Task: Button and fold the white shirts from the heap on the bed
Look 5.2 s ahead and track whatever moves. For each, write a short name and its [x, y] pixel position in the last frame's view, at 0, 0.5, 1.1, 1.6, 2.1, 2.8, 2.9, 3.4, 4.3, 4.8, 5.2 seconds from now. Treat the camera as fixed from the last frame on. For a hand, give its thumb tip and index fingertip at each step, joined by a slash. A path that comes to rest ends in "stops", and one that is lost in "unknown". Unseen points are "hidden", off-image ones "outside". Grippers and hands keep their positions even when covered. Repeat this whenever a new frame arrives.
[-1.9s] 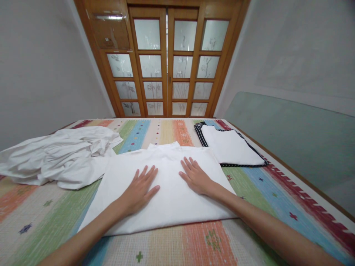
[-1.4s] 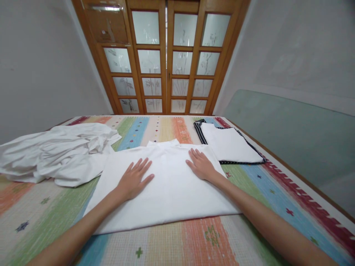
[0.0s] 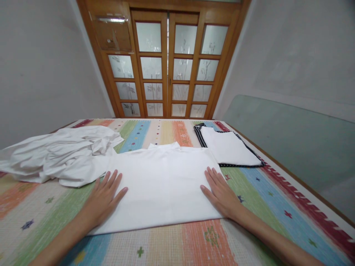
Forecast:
white collared shirt: [165, 186] [165, 186] [165, 186] [162, 183] [170, 179] [173, 180] [172, 179] [171, 181] [168, 182] stops
left hand: [124, 191]/[122, 176] [165, 213]/[171, 189] [173, 224]/[178, 195] [173, 218]/[177, 195] [168, 198]/[167, 194] [157, 190]/[163, 184] [156, 186]/[161, 181] [149, 166]/[150, 162] [144, 160]/[139, 153] [147, 167]/[144, 160] [142, 161]/[139, 156]
right hand: [201, 188]/[203, 171] [172, 176]/[168, 164] [154, 155]/[160, 147] [156, 153]/[161, 145] [171, 151]/[177, 145] [177, 151]/[179, 144] [179, 151]/[181, 144] [191, 156]/[194, 147] [195, 152]/[197, 142] [191, 163]/[188, 155] [193, 154]/[190, 145]

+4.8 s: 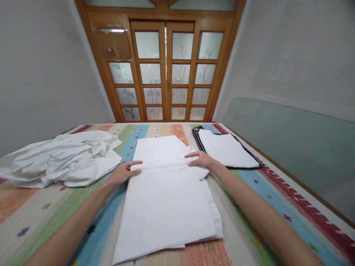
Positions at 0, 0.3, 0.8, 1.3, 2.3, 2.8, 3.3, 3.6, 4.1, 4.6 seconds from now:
white collared shirt: [166, 186] [164, 186] [162, 188] [152, 184] [159, 186] [160, 187] [162, 187] [161, 187] [161, 186] [158, 186]
left hand: [144, 171]/[142, 164] [139, 165]/[136, 161] [132, 157]/[128, 160] unknown
right hand: [188, 167]/[185, 158] [189, 157]/[187, 148] [192, 145]/[193, 141] [205, 138]/[205, 138] [196, 158]/[188, 156] [197, 155]/[192, 155] [196, 156]/[194, 155] [195, 156]/[192, 154] [195, 150]/[191, 151] [187, 153]/[187, 154]

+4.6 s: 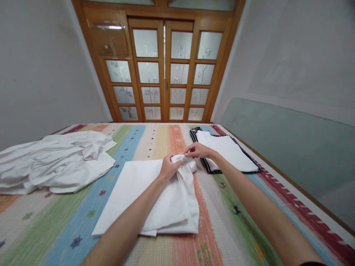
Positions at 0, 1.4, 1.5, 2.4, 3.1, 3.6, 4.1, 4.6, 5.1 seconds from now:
white collared shirt: [152, 194] [150, 194] [151, 194] [151, 192] [150, 187] [158, 187] [161, 190] [160, 194] [168, 192]
left hand: [182, 161]/[175, 162] [197, 182]/[200, 174] [196, 178]/[199, 173] [178, 169]/[181, 160] [152, 159]/[147, 160] [133, 174]/[128, 171] [140, 180]/[135, 180] [143, 186]/[142, 180] [152, 191]/[147, 172]
right hand: [184, 157]/[183, 157] [192, 156]/[188, 155] [194, 152]/[189, 152] [183, 174]/[185, 162] [176, 199]/[166, 196] [182, 175]/[184, 164] unknown

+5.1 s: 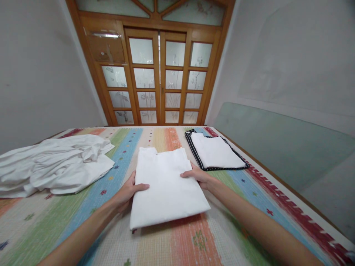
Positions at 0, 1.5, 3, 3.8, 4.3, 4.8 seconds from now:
white collared shirt: [166, 185] [217, 147] [217, 150] stops
white long-sleeved shirt: [55, 163] [55, 163] [55, 163] [52, 162] [91, 155] [128, 157]
left hand: [152, 185]/[147, 171] [205, 155]/[193, 144] [123, 158]/[120, 151] [97, 154]/[96, 158] [148, 153]/[150, 158] [138, 164]/[136, 154]
right hand: [181, 177]/[179, 161] [228, 147]/[231, 144] [178, 153]/[179, 148] [166, 163]/[166, 156] [153, 150]/[149, 154] [185, 135]/[185, 134]

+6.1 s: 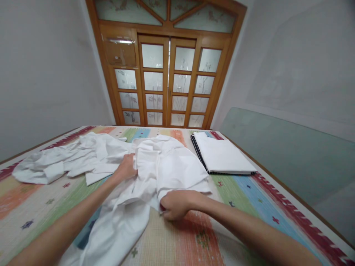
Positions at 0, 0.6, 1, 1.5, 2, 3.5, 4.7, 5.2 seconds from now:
white long-sleeved shirt: [144, 181] [141, 179] [148, 184] [143, 192] [140, 192] [140, 194] [142, 189] [145, 184]
left hand: [136, 171]/[134, 155] [129, 145]/[126, 136] [168, 128]/[168, 122] [164, 143]/[154, 148] [160, 150]/[153, 150] [160, 158]/[161, 157] [147, 148]/[144, 150] [129, 156]/[126, 154]
right hand: [167, 219]/[169, 218] [161, 211]/[157, 178] unknown

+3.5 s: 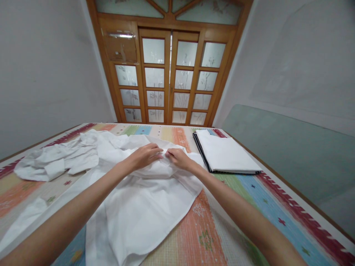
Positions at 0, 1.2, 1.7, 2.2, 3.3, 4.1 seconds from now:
white long-sleeved shirt: [141, 194] [143, 188] [147, 183] [150, 179] [151, 181] [153, 176]
left hand: [161, 156]/[162, 155] [148, 146]/[145, 148] [130, 154]/[127, 152] [114, 120]/[114, 128] [133, 131]/[134, 132] [158, 143]/[156, 139]
right hand: [166, 154]/[165, 158] [190, 157]/[189, 157] [199, 126]/[198, 131] [209, 123]/[208, 131] unknown

